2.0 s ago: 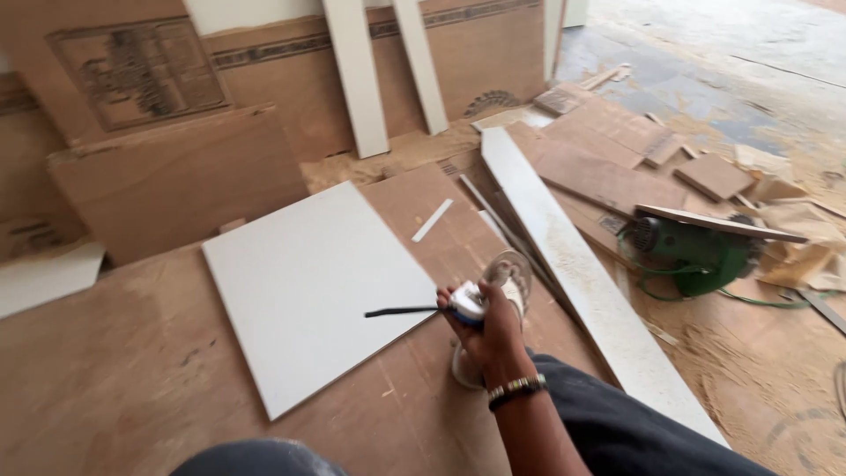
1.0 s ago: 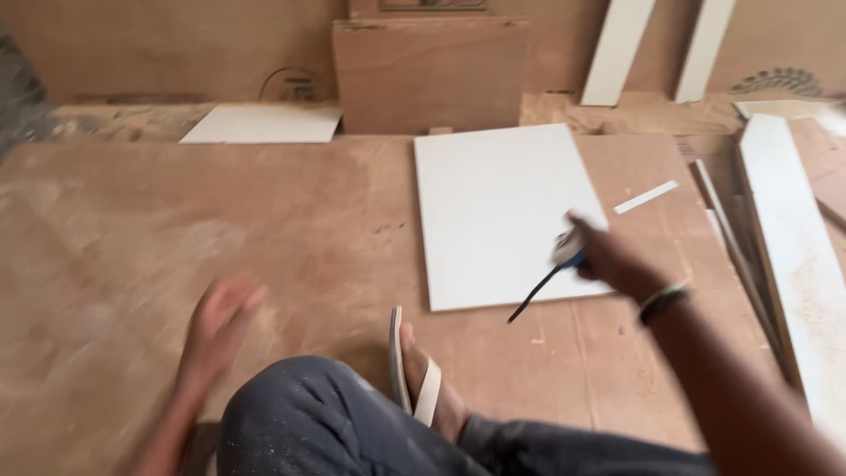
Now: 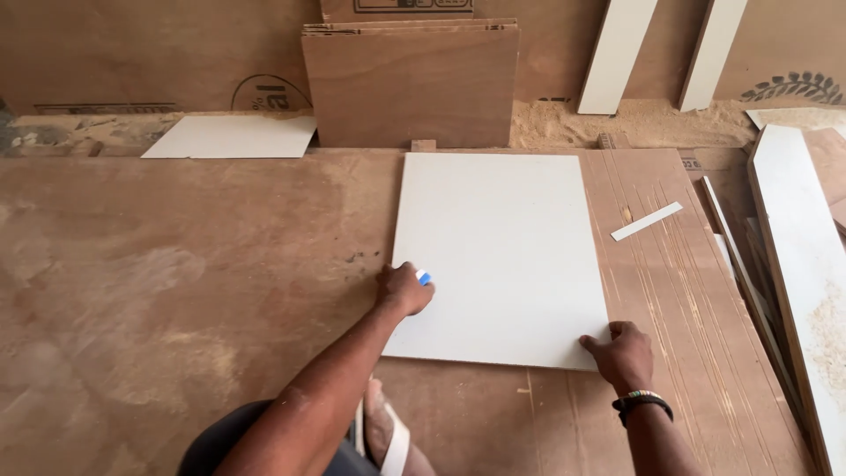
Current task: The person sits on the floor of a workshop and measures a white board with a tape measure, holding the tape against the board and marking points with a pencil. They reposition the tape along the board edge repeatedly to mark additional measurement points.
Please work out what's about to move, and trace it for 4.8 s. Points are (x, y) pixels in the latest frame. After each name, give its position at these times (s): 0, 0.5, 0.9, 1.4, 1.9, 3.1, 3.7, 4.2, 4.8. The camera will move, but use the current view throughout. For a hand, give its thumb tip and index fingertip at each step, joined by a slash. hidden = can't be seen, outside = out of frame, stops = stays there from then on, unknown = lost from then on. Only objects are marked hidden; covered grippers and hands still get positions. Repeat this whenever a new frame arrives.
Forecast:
blue and white tape measure: (423, 278) (433, 367) (452, 417) (510, 359) (384, 305) (368, 323) (366, 322) (342, 320) (336, 320)
left hand: (428, 285)/(407, 270) (473, 318)/(464, 287) (450, 329)/(432, 319) (507, 383)/(501, 340) (404, 318)/(383, 316) (375, 324)/(390, 317) (387, 321)/(387, 315) (367, 318)/(366, 309) (366, 317)/(364, 310)
right hand: (580, 336)/(609, 326) (513, 330)/(517, 316) (447, 428)/(459, 390) (514, 341)/(507, 349) (620, 322)/(620, 330) (626, 337)/(637, 344) (621, 334)/(630, 338) (600, 327)/(602, 327) (638, 305)/(639, 303)

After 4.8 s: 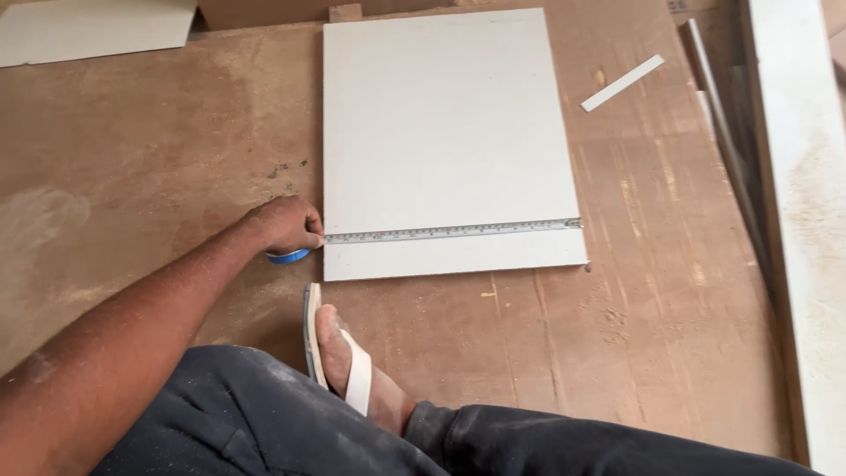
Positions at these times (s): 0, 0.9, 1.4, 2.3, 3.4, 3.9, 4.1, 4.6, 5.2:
pink pencil: hidden (587, 213) (591, 213) (586, 217) (623, 213) (599, 229) (609, 225) (580, 231) (531, 239)
right hand: (617, 189)/(618, 187) (548, 225)/(547, 219) (548, 226)/(549, 221) (546, 227)/(548, 223) (575, 219)/(576, 216) (583, 217)/(588, 208) (587, 218)/(587, 211) (573, 217)/(562, 214) (523, 219)/(521, 219)

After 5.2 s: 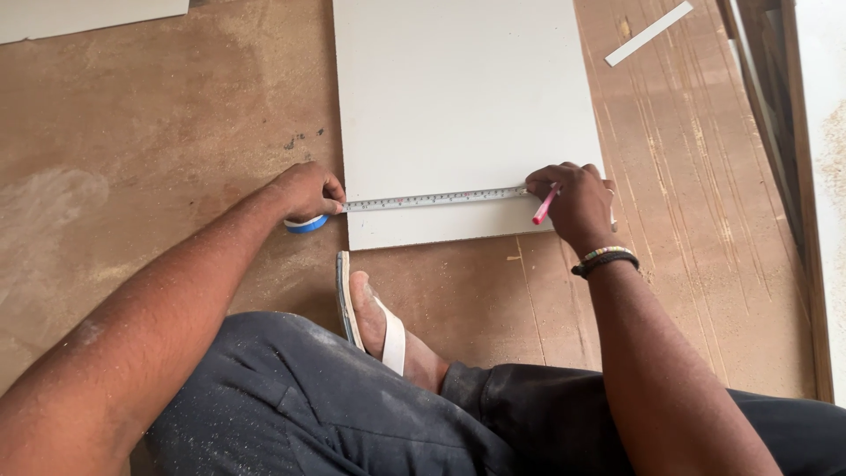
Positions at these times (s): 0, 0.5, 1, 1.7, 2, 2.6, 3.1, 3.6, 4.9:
pink pencil: (545, 206) (645, 183) (644, 178) (638, 182) (655, 180) (606, 194) (529, 201) stops
right hand: (536, 186)/(533, 186) (623, 155)/(619, 156) (620, 152)/(616, 154) (612, 154)/(609, 154) (643, 141)/(607, 149) (581, 169)/(572, 178) (489, 205)/(494, 201) stops

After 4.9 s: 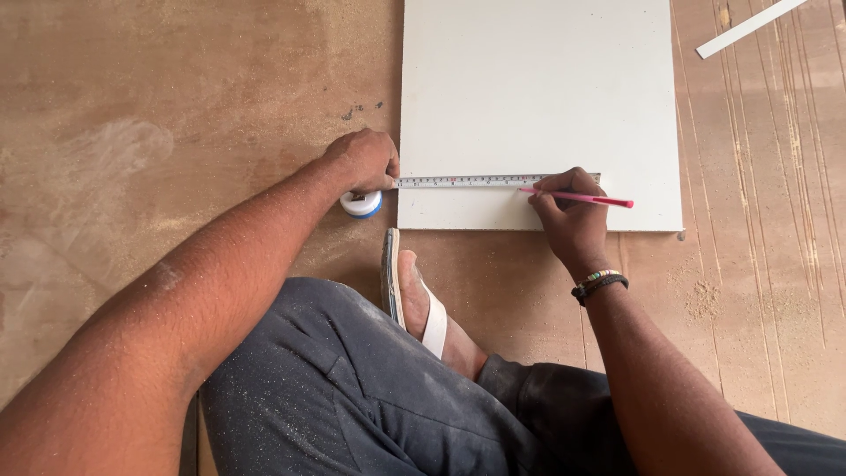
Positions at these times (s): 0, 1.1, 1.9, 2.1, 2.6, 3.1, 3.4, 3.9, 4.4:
blue and white tape measure: (361, 204) (361, 203) (365, 206) (371, 205) (394, 179) (396, 208) (413, 209) (428, 198) (366, 192)
pink pencil: (578, 197) (629, 215) (564, 236) (587, 227) (690, 222) (700, 206) (675, 202) (680, 206) (669, 213)
left hand: (390, 188)/(390, 179) (387, 187)/(392, 179) (391, 189)/(396, 181) (394, 188)/(399, 179) (405, 143)/(401, 150) (430, 195)/(424, 202) (449, 193)/(442, 193) (454, 191)/(442, 185) (398, 190)/(389, 181)
right hand: (538, 195)/(545, 192) (583, 195)/(555, 187) (533, 220)/(507, 221) (555, 209)/(528, 205) (689, 178)/(676, 169) (696, 175)/(704, 159) (655, 172)/(657, 161) (665, 180)/(661, 184) (669, 187)/(669, 191)

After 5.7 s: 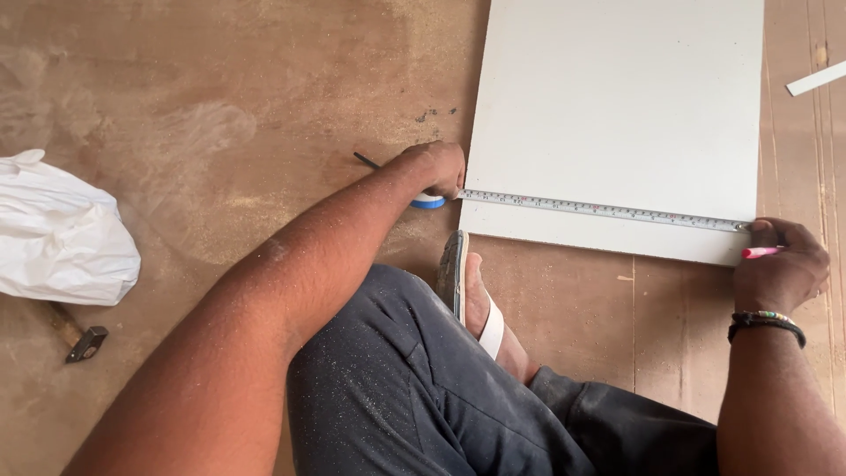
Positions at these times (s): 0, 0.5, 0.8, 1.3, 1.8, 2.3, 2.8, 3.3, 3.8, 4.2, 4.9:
blue and white tape measure: (428, 200) (429, 205) (428, 204) (427, 205) (413, 206) (407, 195) (404, 203) (443, 221) (438, 205) (414, 217) (418, 209)
pink pencil: (763, 251) (762, 253) (760, 252) (761, 254) (806, 263) (810, 236) outside outside outside (824, 233) (759, 249)
left hand: (449, 199)/(455, 194) (445, 201)/(449, 195) (446, 202)/(452, 193) (446, 203)/(456, 193) (436, 201)/(440, 194) (435, 193)/(437, 186) (433, 198)/(434, 190) (473, 205)/(471, 202) (481, 198)/(473, 186) (445, 207)/(444, 199) (449, 202)/(447, 195)
right hand: (758, 233)/(761, 225) (758, 234)/(761, 226) (758, 234)/(759, 225) (759, 234)/(760, 225) (814, 224)/(794, 217) (763, 208)/(767, 204) (794, 192)/(769, 194) outside outside (776, 233)/(778, 213) (757, 225)/(768, 218)

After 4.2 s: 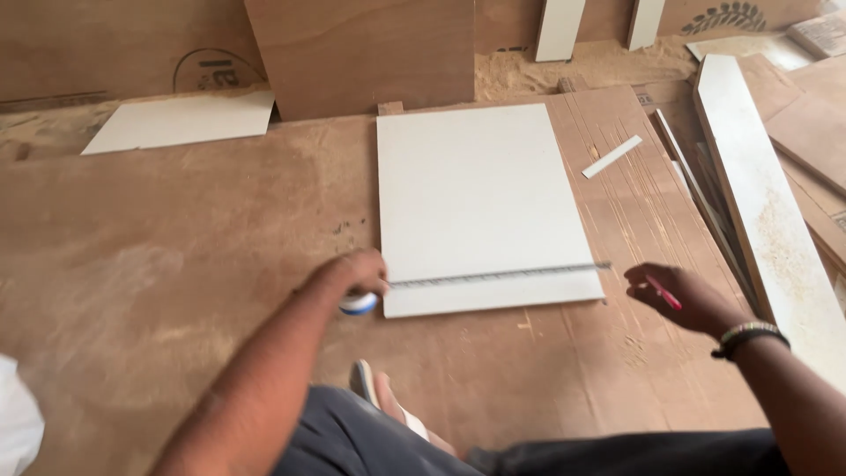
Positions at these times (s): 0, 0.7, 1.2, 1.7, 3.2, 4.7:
blue and white tape measure: (358, 303) (362, 295) (374, 307) (371, 298) (381, 298) (377, 299)
pink pencil: (662, 292) (629, 309) (627, 311) (623, 312) (624, 313) (663, 293)
right hand: (633, 295)/(632, 280) (623, 291)/(630, 286) (620, 294)/(622, 290) (617, 298)/(618, 300) (618, 297)/(618, 298) (635, 288)/(618, 290)

